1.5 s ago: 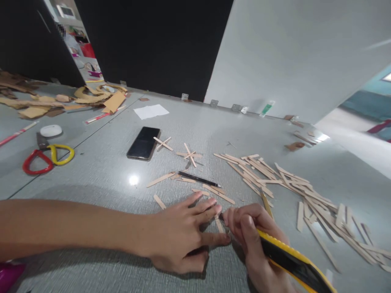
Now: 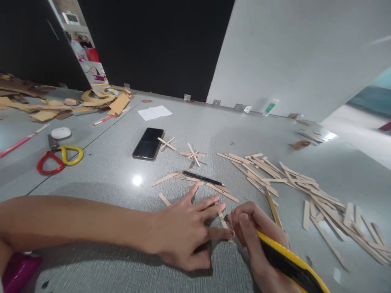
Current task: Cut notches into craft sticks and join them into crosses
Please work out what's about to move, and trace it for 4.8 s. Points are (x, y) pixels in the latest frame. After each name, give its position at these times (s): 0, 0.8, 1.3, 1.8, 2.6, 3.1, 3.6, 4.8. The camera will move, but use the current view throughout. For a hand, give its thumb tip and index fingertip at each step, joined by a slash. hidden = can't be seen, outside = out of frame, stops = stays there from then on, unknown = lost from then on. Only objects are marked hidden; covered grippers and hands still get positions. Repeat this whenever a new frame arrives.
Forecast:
yellow and black utility knife: (286, 262) (307, 229) (280, 195) (270, 192) (337, 184) (324, 234) (292, 243) (278, 246)
wooden craft stick: (224, 221) (230, 230) (244, 214) (245, 202) (246, 204) (224, 242) (218, 223) (220, 225)
left hand: (213, 257)/(235, 233) (213, 239)/(229, 224) (235, 215)/(226, 233) (247, 214)/(232, 230) (234, 212)/(221, 231) (216, 235)/(223, 241) (208, 219)/(218, 223) (213, 254)/(232, 232)
right hand: (238, 210)/(239, 233) (267, 196)/(264, 221) (264, 173)/(249, 179) (264, 171)/(247, 191) (295, 173)/(268, 199) (259, 198)/(254, 200) (240, 215)/(236, 212) (228, 218)/(226, 225)

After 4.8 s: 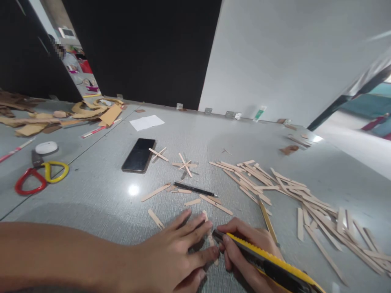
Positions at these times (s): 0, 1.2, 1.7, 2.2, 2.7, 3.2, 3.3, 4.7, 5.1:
yellow and black utility knife: (269, 264) (260, 264) (262, 266) (265, 273) (264, 275) (261, 276) (269, 276) (264, 264) (262, 272)
wooden craft stick: (211, 241) (211, 237) (212, 238) (213, 238) (210, 237) (212, 238) (210, 236) (210, 236) (210, 232)
left hand: (204, 276)/(224, 248) (208, 281)/(230, 249) (207, 283)/(230, 251) (205, 278)/(228, 249) (206, 282)/(227, 246) (201, 278)/(226, 250) (201, 279)/(225, 249) (203, 280)/(224, 246) (203, 288)/(221, 241)
right hand: (218, 234)/(217, 241) (218, 233)/(212, 230) (224, 238)/(213, 227) (222, 238)/(211, 234) (224, 239)/(218, 240) (222, 242)/(214, 242) (227, 238)/(219, 240) (225, 237)/(216, 220) (220, 240)/(214, 237)

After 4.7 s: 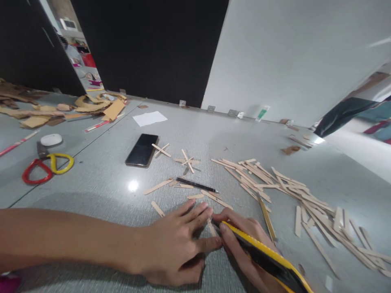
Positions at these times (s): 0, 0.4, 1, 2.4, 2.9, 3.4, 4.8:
yellow and black utility knife: (264, 256) (261, 263) (264, 265) (258, 261) (265, 258) (273, 255) (231, 246)
wooden craft stick: (212, 229) (211, 225) (212, 226) (212, 227) (210, 225) (211, 226) (200, 217)
left hand: (204, 268)/(225, 239) (204, 276)/(222, 234) (205, 269)/(224, 235) (204, 277)/(222, 234) (204, 278)/(223, 234) (203, 272)/(224, 235) (194, 217)/(194, 224)
right hand: (226, 230)/(218, 214) (221, 233)/(216, 230) (223, 233)/(218, 236) (218, 230)/(212, 224) (225, 234)/(216, 219) (223, 225)/(218, 229) (253, 213)/(241, 188)

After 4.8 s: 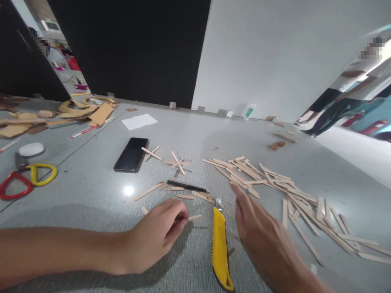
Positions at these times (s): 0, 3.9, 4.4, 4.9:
left hand: (184, 219)/(184, 226) (190, 216)/(183, 239) stops

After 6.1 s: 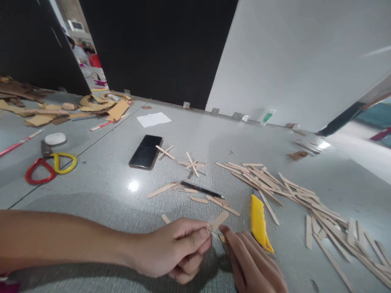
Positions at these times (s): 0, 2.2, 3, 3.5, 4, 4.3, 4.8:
yellow and black utility knife: (260, 223) (298, 255) (292, 270) (287, 281) (268, 283) (264, 282) (267, 288)
wooden craft stick: (213, 226) (207, 264) (204, 252) (207, 259) (203, 262) stops
slim yellow craft knife: (222, 238) (302, 283) stops
left hand: (212, 230)/(198, 251) (206, 265)/(196, 264) (200, 278)/(224, 252) (209, 285)/(224, 252) (208, 276)/(220, 254) (207, 279)/(219, 253) (208, 281)/(218, 252)
right hand: (235, 254)/(219, 232) (275, 219)/(261, 215) unknown

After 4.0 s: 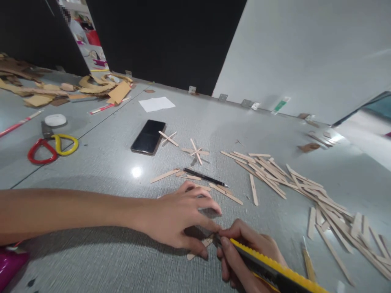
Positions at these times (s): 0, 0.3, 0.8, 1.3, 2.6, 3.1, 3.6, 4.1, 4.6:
yellow and black utility knife: (272, 269) (268, 268) (270, 272) (269, 273) (255, 276) (259, 278) (279, 275) (268, 273) (265, 274)
wooden craft stick: (205, 245) (204, 244) (205, 244) (205, 245) (204, 244) (205, 244) (205, 232) (205, 244) (205, 245)
left hand: (209, 257)/(222, 239) (208, 260)/(221, 237) (209, 262)/(220, 236) (209, 266)/(227, 236) (209, 267)/(225, 239) (209, 265)/(221, 239) (209, 253)/(225, 225) (211, 270)/(230, 235) (210, 271)/(227, 234)
right hand: (218, 231)/(223, 252) (216, 230)/(221, 250) (216, 234)/(220, 253) (217, 235)/(221, 254) (214, 240)/(215, 257) (215, 242)/(217, 256) (218, 240)/(220, 255) (219, 235)/(221, 255) (216, 236)/(218, 251)

